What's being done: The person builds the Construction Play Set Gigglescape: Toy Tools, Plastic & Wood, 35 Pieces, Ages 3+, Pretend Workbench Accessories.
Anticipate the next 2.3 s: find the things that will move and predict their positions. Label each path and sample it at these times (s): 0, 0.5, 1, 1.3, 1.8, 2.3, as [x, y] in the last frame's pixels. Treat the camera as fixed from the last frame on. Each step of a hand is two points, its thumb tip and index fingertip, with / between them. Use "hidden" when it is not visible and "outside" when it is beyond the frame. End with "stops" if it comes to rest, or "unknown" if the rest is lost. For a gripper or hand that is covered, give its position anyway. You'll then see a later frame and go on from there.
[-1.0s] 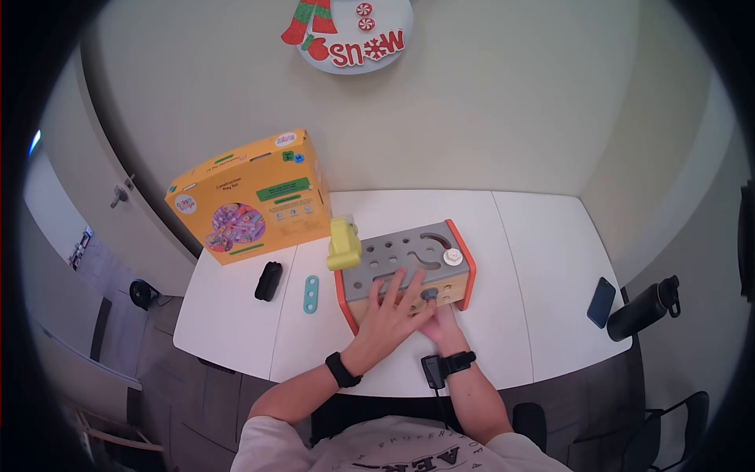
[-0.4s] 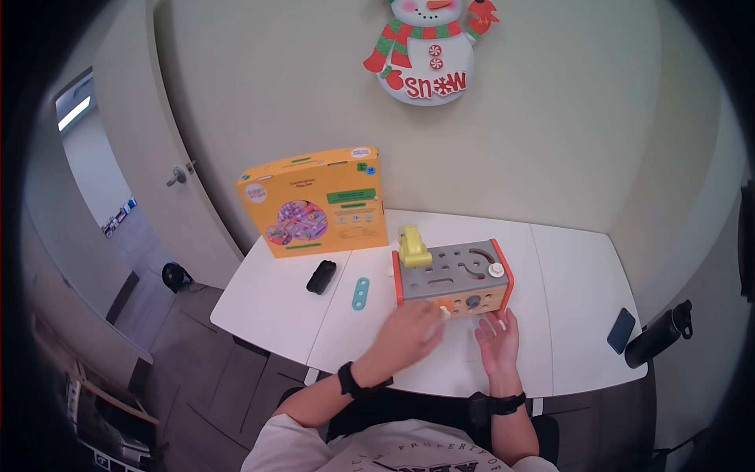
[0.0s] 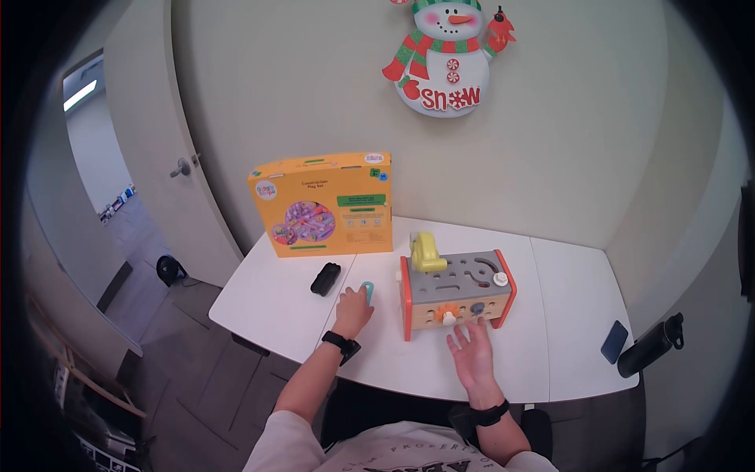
teal three-hole strip: [367, 294] [370, 287] [431, 283] stops
toy workbench with gray top and orange ends: [457, 290] [457, 290] [457, 290] [457, 290] [449, 274] [446, 278]
left hand: [370, 308]/[361, 294] [366, 303]/[366, 290] [409, 296]/[421, 288] [413, 302]/[398, 248] [432, 305]/[391, 251] [346, 284]/[330, 268]
right hand: [470, 323]/[475, 312] [453, 337]/[473, 310] [450, 337]/[479, 303] [448, 337]/[479, 302] [453, 313]/[479, 278] [475, 315]/[492, 279]

